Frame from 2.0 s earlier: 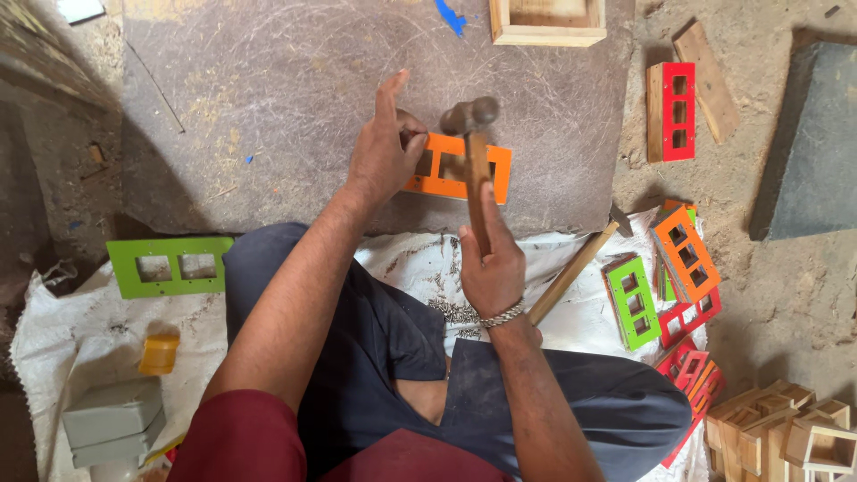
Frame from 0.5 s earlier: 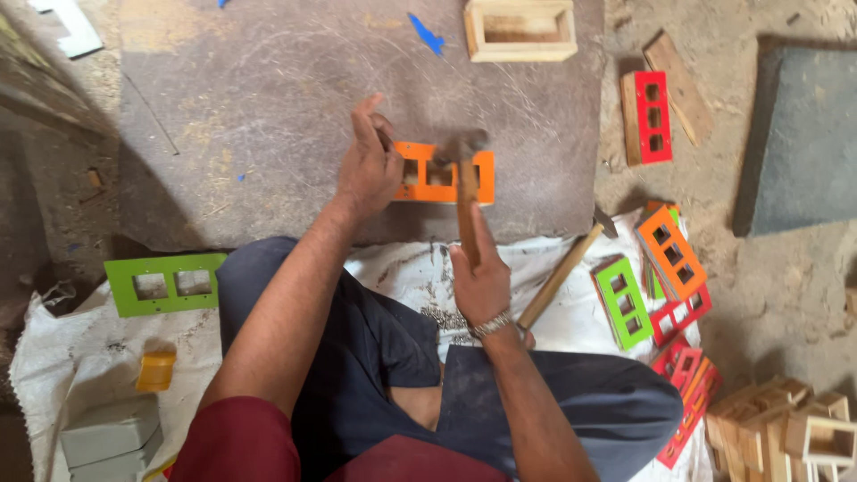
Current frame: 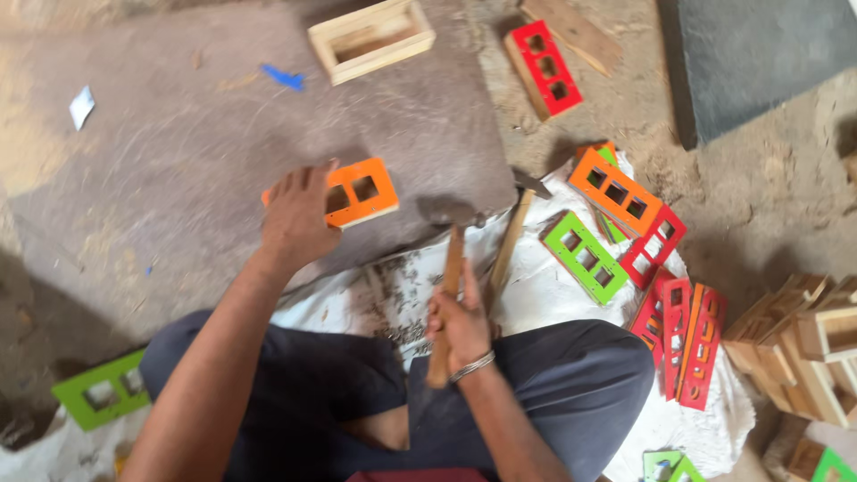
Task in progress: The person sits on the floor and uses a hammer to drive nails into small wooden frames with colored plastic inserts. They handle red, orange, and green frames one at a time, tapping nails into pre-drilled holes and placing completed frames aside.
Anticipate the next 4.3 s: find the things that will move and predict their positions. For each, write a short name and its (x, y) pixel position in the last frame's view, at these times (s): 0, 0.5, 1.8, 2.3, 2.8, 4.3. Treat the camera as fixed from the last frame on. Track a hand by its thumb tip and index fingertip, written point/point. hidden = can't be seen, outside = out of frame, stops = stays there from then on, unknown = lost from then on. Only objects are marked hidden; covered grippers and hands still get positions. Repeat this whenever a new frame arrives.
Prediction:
ball-peen hammer with wooden handle: (451, 274) (504, 256) (471, 284) (470, 280) (417, 221) (449, 258)
wooden box with orange faceplate: (335, 198) (505, 68) (509, 89) stops
plain wooden box frame: (371, 39) (371, 39) (364, 249) (327, 201) (320, 211) (345, 203)
left hand: (333, 225)/(332, 159) (542, 67)/(500, 64) (450, 196)/(437, 163) (298, 218)/(293, 198) (292, 226)/(287, 205) (319, 238)/(306, 225)
right hand: (438, 292)/(461, 260) (461, 282)/(477, 256) (431, 292)/(421, 294) (434, 309)/(454, 284) (394, 249)/(420, 235) (409, 292)/(426, 289)

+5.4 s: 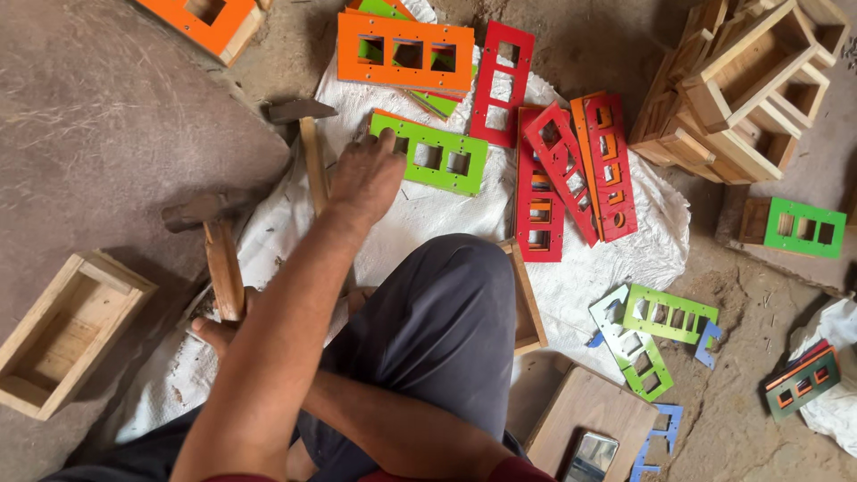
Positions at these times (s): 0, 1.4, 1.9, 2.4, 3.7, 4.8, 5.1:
ball-peen hammer with wooden handle: (224, 268) outside outside outside (136, 352) (91, 376) (93, 355)
plain wooden box frame: (67, 332) (18, 366) outside outside (17, 340) stops
green three-hole faceplate: (427, 154) (45, 329) (22, 344) (10, 342) stops
left hand: (387, 169)/(388, 169) (8, 412)/outside (11, 435)/outside (11, 421)/outside (207, 389)/(200, 376) outside outside
right hand: (212, 346)/(235, 319) (88, 362)/(77, 280) (86, 344)/outside (72, 338)/outside (204, 343)/(242, 280) (197, 339)/(214, 322) (199, 337)/(215, 318)

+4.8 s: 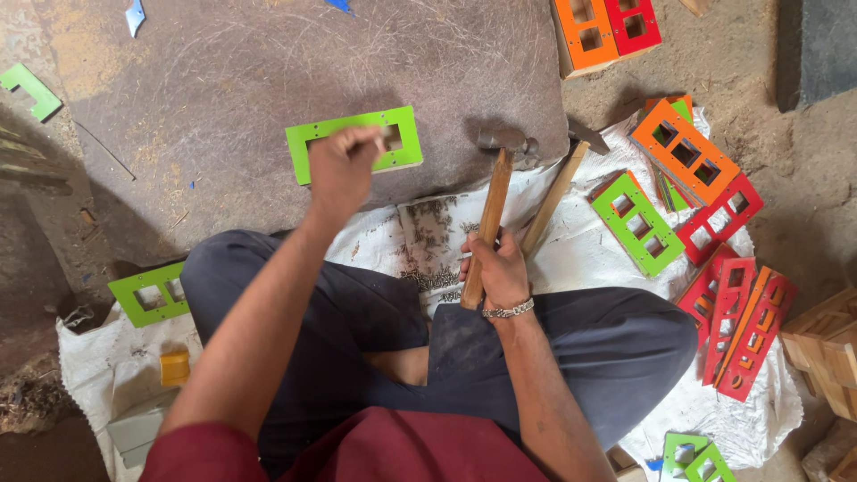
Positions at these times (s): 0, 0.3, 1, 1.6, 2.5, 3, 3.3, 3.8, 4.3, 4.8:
ball-peen hammer with wooden handle: (491, 208) (494, 197) (479, 188) (394, 145) (389, 141) (377, 137) (374, 111) (411, 179) (470, 215) (481, 215)
small metal nail: (383, 133) (383, 106) (388, 114) (379, 114) (379, 116) hidden hidden hidden hidden hidden
left hand: (375, 144)/(380, 131) (381, 109)/(384, 98) (387, 122)/(390, 113) (378, 120)/(357, 89) (377, 122)/(343, 82) (366, 121)/(345, 94) (364, 121)/(344, 94) (358, 121)/(338, 90) (312, 185)/(299, 108) (342, 199)/(318, 122)
right hand: (473, 234)/(477, 231) (475, 233)/(479, 229) (470, 236)/(479, 218) (426, 218)/(440, 170) (423, 213)/(437, 162) (420, 196)/(426, 149) (423, 201)/(442, 162) (441, 234)/(471, 187) (474, 234)/(497, 203) (482, 232)/(483, 225)

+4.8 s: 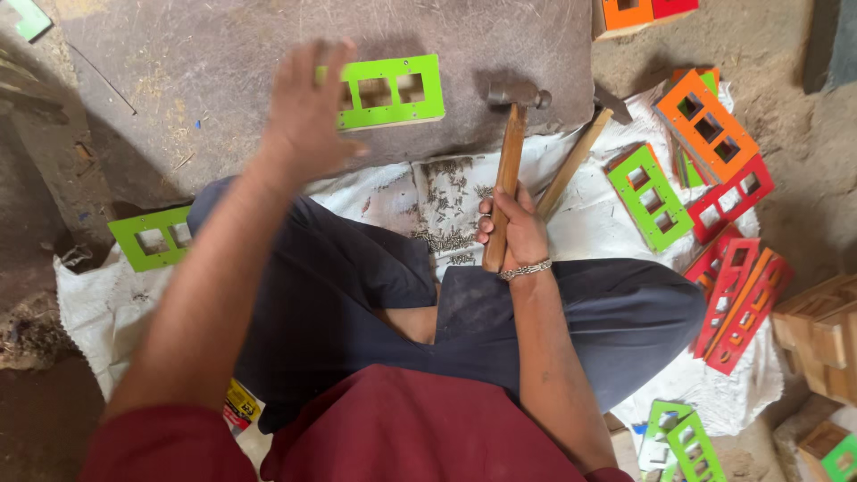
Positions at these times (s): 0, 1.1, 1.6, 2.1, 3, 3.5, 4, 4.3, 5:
ball-peen hammer with wooden handle: (508, 170) (504, 171) (503, 169) (504, 167) (497, 166) (393, 121) (368, 101) (368, 96) (508, 47)
left hand: (356, 148)/(337, 60) (423, 243)/(435, 235) (438, 232)/(435, 229) (324, 80)/(331, 67) (327, 71)/(331, 58) (320, 68)/(317, 45) (323, 67)/(291, 29) (324, 68)/(289, 28) (305, 74)/(269, 20)
right hand: (497, 193)/(498, 186) (493, 188)/(494, 184) (492, 187)/(493, 184) (492, 187)/(494, 186) (471, 202)/(511, 162) (396, 185)/(410, 128) (377, 162)/(381, 104) (379, 159)/(380, 104) (409, 132)/(446, 86)

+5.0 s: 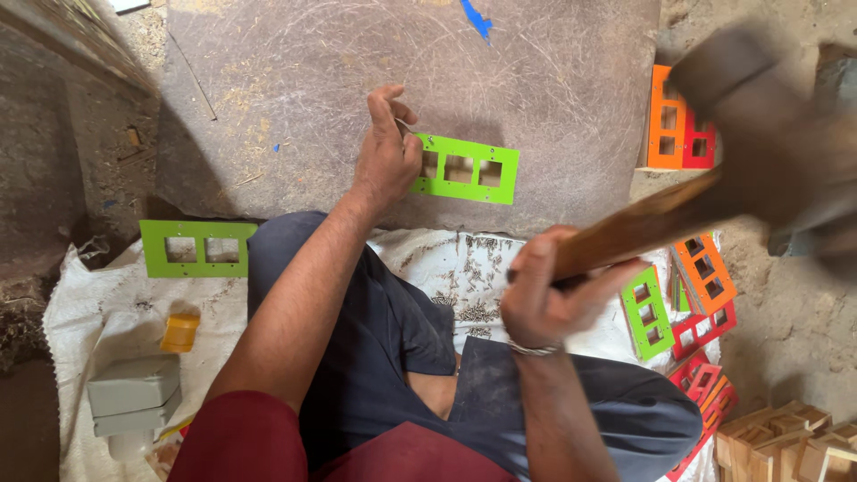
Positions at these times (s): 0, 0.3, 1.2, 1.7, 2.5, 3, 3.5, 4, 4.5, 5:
ball-peen hammer with wooden handle: (669, 214) (467, 169) (547, 278) (548, 280) (589, 245) (571, 232) (552, 283) (545, 281) stops
left hand: (406, 137)/(397, 86) (405, 137)/(398, 90) (445, 188)/(457, 119) (457, 204)/(496, 154) (481, 204)/(487, 145) (474, 207)/(480, 150) (479, 199)/(490, 129) (489, 265)/(488, 230) (468, 320)/(469, 310) (480, 311)/(478, 304)
right hand: (540, 242)/(598, 221) (461, 234)/(484, 191) (520, 306)/(557, 276) (522, 299)/(561, 273) (553, 297)/(599, 267) (539, 279)/(574, 236) (529, 314)/(563, 278) (534, 298)/(557, 268) stops

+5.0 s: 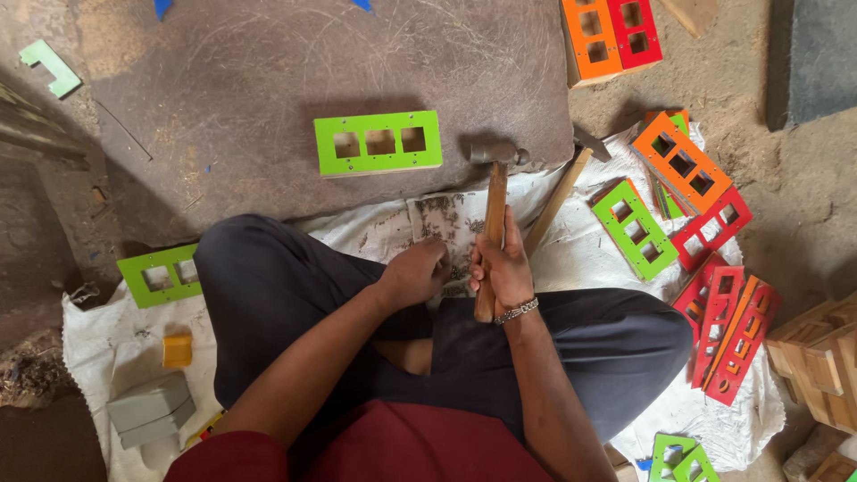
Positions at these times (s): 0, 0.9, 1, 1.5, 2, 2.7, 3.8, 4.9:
ball-peen hammer with wooden handle: (493, 221) (496, 220) (497, 219) (497, 215) (479, 190) (449, 156) (598, 95) (443, 160)
small metal nail: hidden (412, 131) (406, 116) (420, 110) (420, 113) (412, 114) hidden hidden
left hand: (445, 269)/(441, 263) (403, 140)/(410, 131) (404, 123)/(406, 115) (413, 117)/(418, 108) (412, 119)/(421, 112) (410, 119)/(392, 89) (396, 119)/(383, 81) (396, 118)/(382, 86)
right hand: (480, 238)/(507, 206) (482, 236)/(508, 205) (482, 234)/(509, 205) (482, 231)/(511, 204) (465, 241)/(491, 198) (447, 209)/(461, 162) (509, 186)/(560, 151) (440, 210)/(453, 164)

